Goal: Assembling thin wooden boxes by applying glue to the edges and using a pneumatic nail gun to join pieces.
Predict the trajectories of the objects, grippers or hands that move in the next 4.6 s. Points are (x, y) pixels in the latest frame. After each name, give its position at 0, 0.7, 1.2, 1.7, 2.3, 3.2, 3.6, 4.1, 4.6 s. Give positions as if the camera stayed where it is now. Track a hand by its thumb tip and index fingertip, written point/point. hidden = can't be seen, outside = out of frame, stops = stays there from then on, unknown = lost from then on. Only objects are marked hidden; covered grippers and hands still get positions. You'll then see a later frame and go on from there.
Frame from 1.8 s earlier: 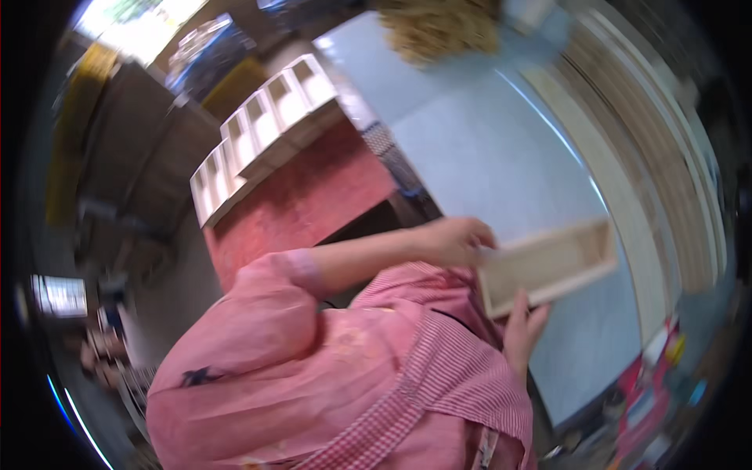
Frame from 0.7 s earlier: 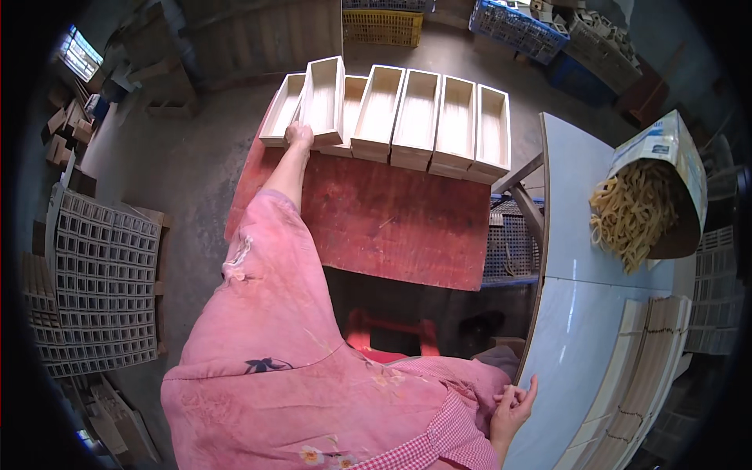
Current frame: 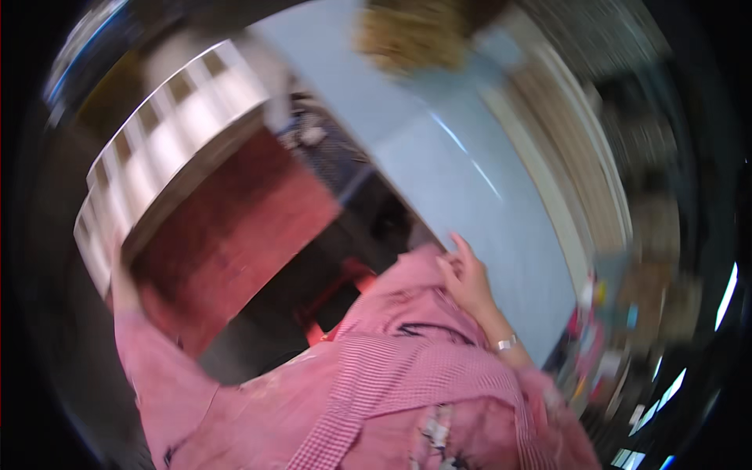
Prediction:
folding wooden box frame: (546, 182) (546, 182) (546, 182) (546, 182) (558, 205) (547, 218) (528, 217) (521, 247) (529, 247)
left hand: (185, 164)/(186, 163) (150, 258)/(140, 248) (150, 241)/(142, 220) (162, 272)/(163, 271) (334, 239)/(332, 234) (477, 133)/(489, 130) (473, 170)/(475, 164) (492, 201)/(489, 196) (472, 237)/(497, 195)
right hand: (442, 264)/(449, 239) (523, 271)/(521, 263) (524, 272)/(524, 264) (522, 274)/(521, 265) (565, 277)/(574, 268) (568, 315)/(574, 312) (533, 290)/(536, 281) (508, 268)/(520, 268) (510, 267)/(520, 266)

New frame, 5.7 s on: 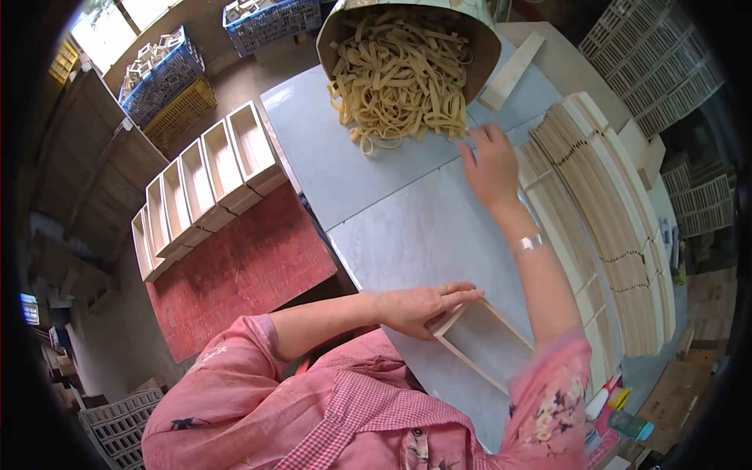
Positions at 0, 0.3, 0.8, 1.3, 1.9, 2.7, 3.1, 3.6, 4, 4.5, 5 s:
tan rubber band: hidden (479, 128) (485, 291) (461, 318) (496, 376) (468, 374) (429, 330) (430, 321) (432, 338) (434, 340) (430, 335)
left hand: (433, 333)/(478, 292) (443, 338)/(489, 298) (448, 339)/(493, 285) (434, 332)/(466, 286) (419, 328)/(458, 279) (423, 320)/(462, 283) (429, 311)/(432, 307) (427, 303)/(430, 298) (428, 318)/(428, 312) (435, 317)/(434, 314) (423, 311)/(419, 319)
right hand: (467, 145)/(469, 139) (481, 134)/(480, 131) (504, 285)/(504, 292) (454, 331)/(461, 330) (523, 414)/(533, 403) (475, 340)/(507, 324) (450, 317)/(487, 295) (440, 321)/(485, 296) (448, 320)/(486, 295) (449, 321)/(487, 296) (430, 324)/(482, 294)

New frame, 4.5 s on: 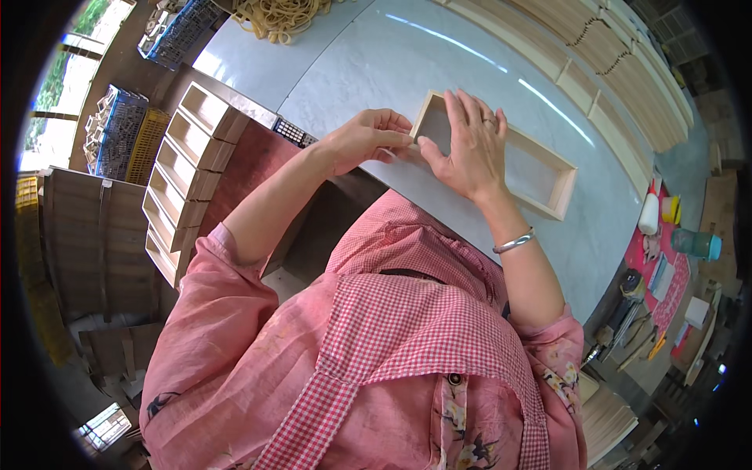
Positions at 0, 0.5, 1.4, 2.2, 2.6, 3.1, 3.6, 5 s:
folding wooden box frame: (493, 156) (495, 154) (492, 155) (474, 173) (474, 176) (478, 177) (482, 178) (469, 175)
left hand: (408, 135)/(410, 135) (398, 139)/(399, 150) (414, 147)/(422, 127) (397, 127)/(405, 138) (402, 107)/(403, 120) (404, 107)/(400, 120) (481, 239)/(526, 184) (394, 132)/(393, 143)
right hand: (428, 137)/(450, 92) (412, 149)/(445, 93) (594, 186)/(609, 172) (579, 194)/(559, 199) (568, 187)/(553, 203) (557, 186)/(548, 204) (538, 222)/(531, 228) (402, 176)/(425, 110)

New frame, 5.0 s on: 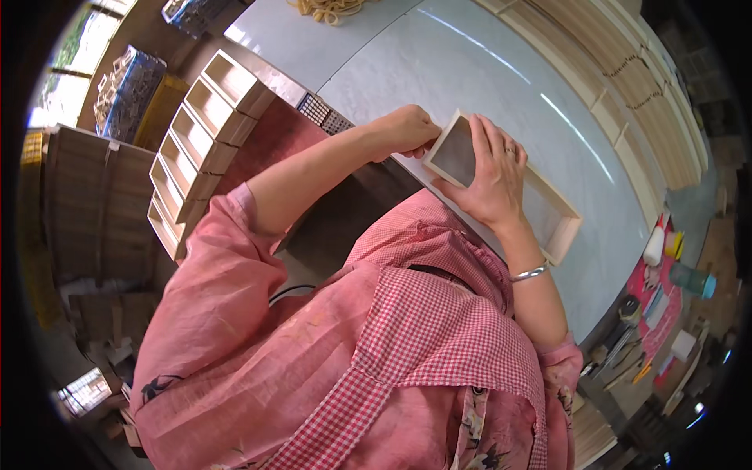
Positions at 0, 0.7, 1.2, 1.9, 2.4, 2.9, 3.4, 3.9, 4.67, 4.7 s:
folding wooden box frame: (503, 188) (493, 184) (490, 180) (499, 184) (495, 194) (571, 167) (543, 156) (576, 167) (554, 182) (554, 182)
white glue bottle with red nozzle: (654, 243) (654, 243) (654, 243) (654, 243) (654, 243) (654, 243) (654, 243) (657, 247) (561, 213) (560, 212)
left hand: (435, 134)/(433, 145) (435, 140)/(438, 152) (453, 117)/(449, 127) (426, 132)/(429, 138) (440, 116)/(432, 130) (465, 81)/(469, 90) (467, 121)/(464, 125) (509, 169)/(531, 151) (509, 242)/(527, 229) (508, 242)/(526, 230)
right hand: (438, 179)/(473, 119) (441, 189)/(476, 123) (442, 190)/(476, 122) (430, 182)/(464, 117) (519, 171)/(560, 148) (598, 226)/(595, 241) (632, 236)/(642, 240) (653, 248)/(657, 262) (566, 224)/(588, 206) (563, 223)/(585, 204)

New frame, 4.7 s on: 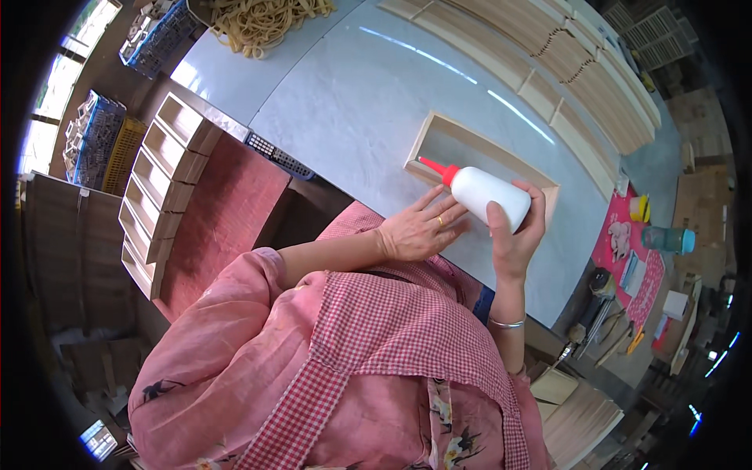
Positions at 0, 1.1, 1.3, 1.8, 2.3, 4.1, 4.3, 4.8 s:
white glue bottle with red nozzle: (486, 196) (487, 151) (492, 149) (533, 180) (566, 210) (472, 203) (496, 219) (542, 253)
right hand: (492, 206)/(516, 183) (483, 161)/(513, 140) (488, 158)/(518, 139) (527, 186)/(557, 173) (561, 215)/(587, 208) (473, 210)/(502, 193) (494, 225)/(523, 208) (542, 257)/(566, 247)

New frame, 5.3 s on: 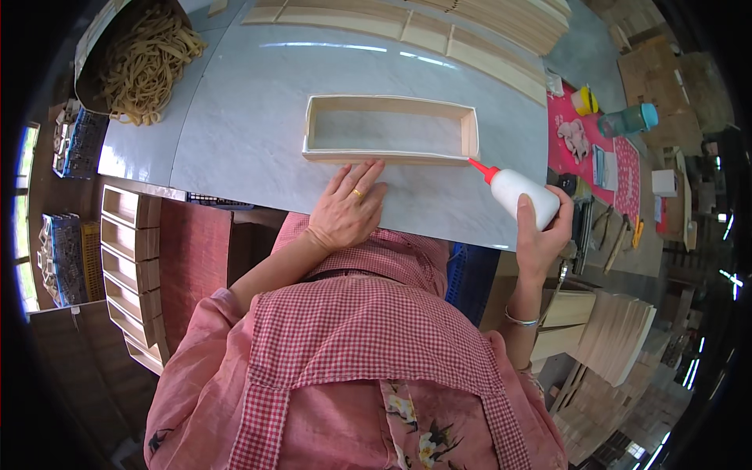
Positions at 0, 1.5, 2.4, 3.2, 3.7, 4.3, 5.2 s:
folding wooden box frame: (391, 129) (391, 129) (391, 129) (391, 129) (391, 129) (358, 174) (358, 183)
white glue bottle with red nozzle: (522, 196) (562, 119) stops
thin wooden base panel: (569, 308) (569, 308) (569, 305) (383, 159) (359, 129) (362, 148) (361, 153)
left hand: (377, 204)/(383, 186) (364, 161)/(391, 134) (322, 174)/(352, 146) (306, 133)/(315, 122) (254, 156)/(252, 142) (279, 175)/(277, 168) (277, 175)/(274, 170)
right hand: (523, 200)/(546, 188) (576, 144)/(575, 147) (563, 290)/(559, 313) (427, 223)/(433, 166) (444, 171)/(426, 110) (435, 186)/(424, 134) (428, 190)/(418, 134)

